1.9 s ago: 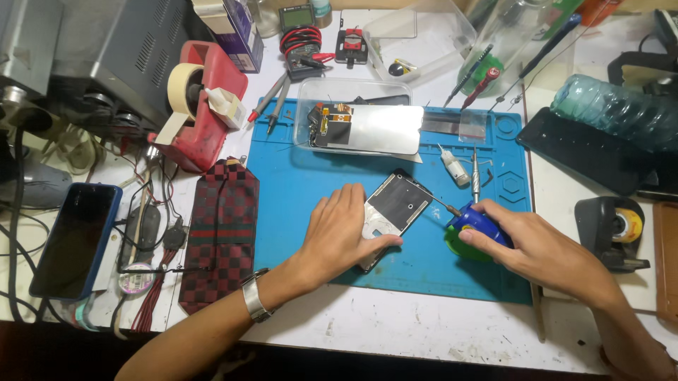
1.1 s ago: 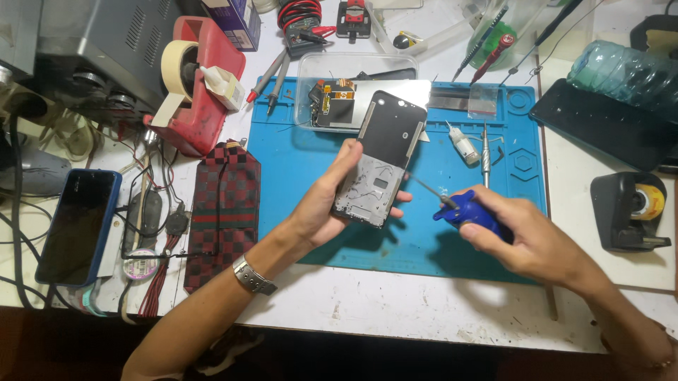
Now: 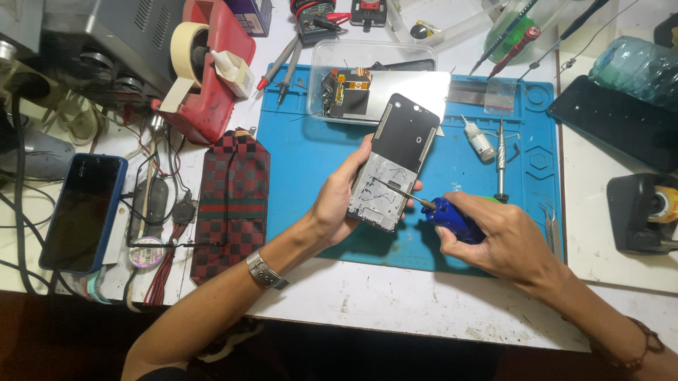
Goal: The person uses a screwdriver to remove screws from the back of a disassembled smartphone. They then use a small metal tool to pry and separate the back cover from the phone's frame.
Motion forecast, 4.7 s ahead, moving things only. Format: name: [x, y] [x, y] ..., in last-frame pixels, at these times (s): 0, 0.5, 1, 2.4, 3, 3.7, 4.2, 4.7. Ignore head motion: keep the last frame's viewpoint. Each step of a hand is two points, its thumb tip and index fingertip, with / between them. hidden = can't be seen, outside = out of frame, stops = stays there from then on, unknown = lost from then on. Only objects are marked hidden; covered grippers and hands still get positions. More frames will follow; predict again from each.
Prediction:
left hand: [370, 148]/[399, 140] [371, 148]/[397, 136] [374, 149]/[400, 137] [372, 146]/[398, 136] [367, 140]/[396, 131] [368, 150]/[395, 136] [361, 152]/[389, 133] [358, 156]/[385, 130]

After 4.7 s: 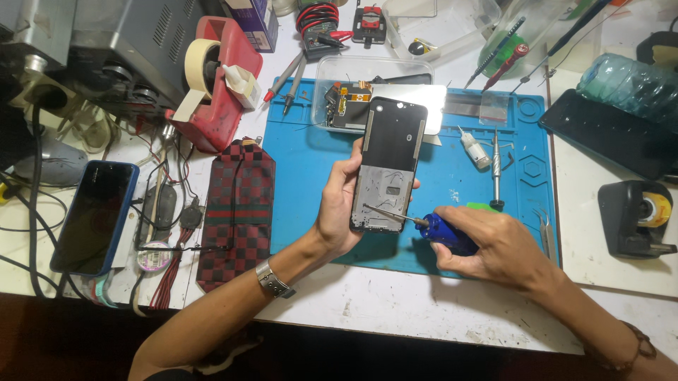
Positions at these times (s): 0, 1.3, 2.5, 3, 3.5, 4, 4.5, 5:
blue electric rotary tool: [447, 234] [449, 237] [453, 234] [456, 225] [457, 225] [456, 228] stops
left hand: [360, 163]/[386, 138] [359, 161]/[386, 134] [360, 164]/[385, 139] [367, 158]/[392, 149] [369, 159]/[392, 153] [369, 159]/[392, 148] stops
right hand: [434, 248]/[432, 218] [436, 250]/[431, 220] [439, 246]/[434, 218] [444, 244]/[445, 203] [443, 244]/[445, 203] [444, 243]/[442, 211] stops

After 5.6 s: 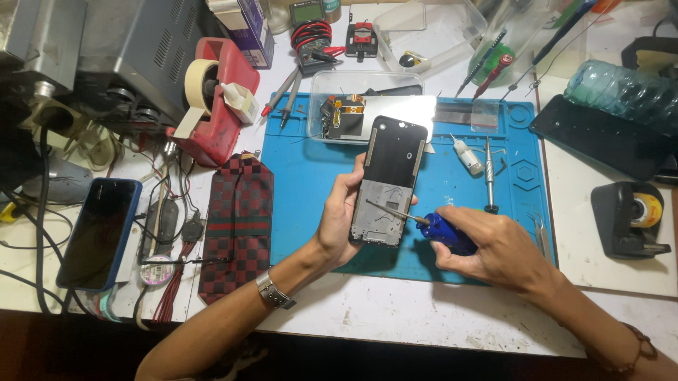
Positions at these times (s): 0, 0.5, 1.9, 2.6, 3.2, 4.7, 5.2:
right hand: [432, 247]/[433, 221] [440, 237]/[443, 210] [431, 246]/[434, 218] stops

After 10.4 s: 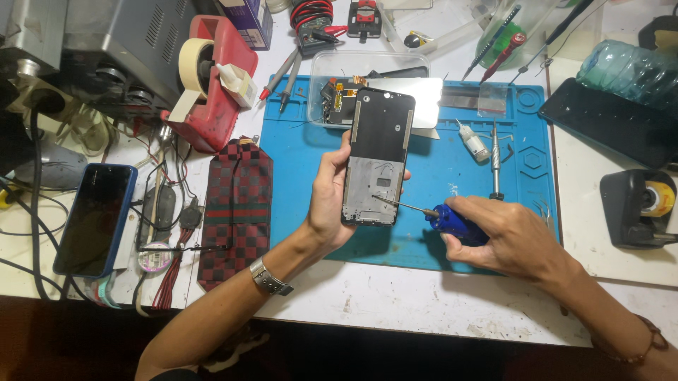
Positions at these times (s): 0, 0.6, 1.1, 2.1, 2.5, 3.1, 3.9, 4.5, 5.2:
black and silver phone frame: [378, 156] [377, 154] [376, 155] [380, 156] [378, 155] [380, 156] [383, 159] [376, 153] [380, 140]
blue electric rotary tool: [458, 224] [460, 220] [463, 220] [466, 211] [463, 210] [461, 210] [461, 213] [464, 219] [474, 224]
left hand: [350, 146]/[383, 137] [348, 145]/[383, 134] [346, 145]/[379, 131] [348, 137]/[410, 170] [348, 137]/[399, 149] [348, 137]/[407, 162] [350, 137]/[408, 158] [345, 133]/[406, 159] [369, 159]/[357, 116]
right hand: [446, 240]/[444, 213] [450, 237]/[446, 204] [452, 237]/[448, 203] [454, 227]/[456, 194] [448, 226]/[456, 192] [446, 228]/[455, 192] [447, 230]/[452, 193] [451, 237]/[448, 202] [474, 212]/[426, 202]

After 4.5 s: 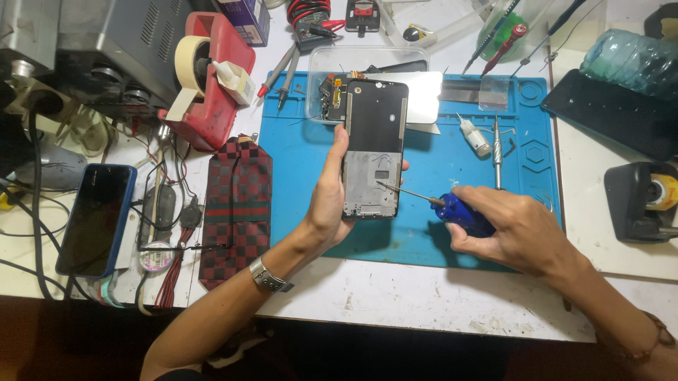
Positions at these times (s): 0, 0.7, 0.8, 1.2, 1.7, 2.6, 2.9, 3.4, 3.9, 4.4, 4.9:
black and silver phone frame: [374, 149] [376, 136] [384, 146] [414, 198] [396, 214] [385, 202] stops
blue electric rotary tool: [464, 215] [474, 220] [471, 226] [512, 201] [483, 199] [457, 203] [457, 204] stops
left hand: [342, 130]/[404, 155] [365, 156]/[353, 112] [360, 156]/[361, 124] [356, 133]/[385, 189] [402, 154]/[440, 223] [365, 155]/[407, 131] [364, 154]/[406, 132] [398, 175]/[407, 135] stops
right hand: [451, 233]/[448, 198] [474, 208]/[426, 199] [473, 217]/[433, 211] [508, 196]/[472, 178] [476, 215]/[452, 188] [442, 214]/[446, 188] [442, 215]/[445, 191] [440, 218]/[445, 190] stops

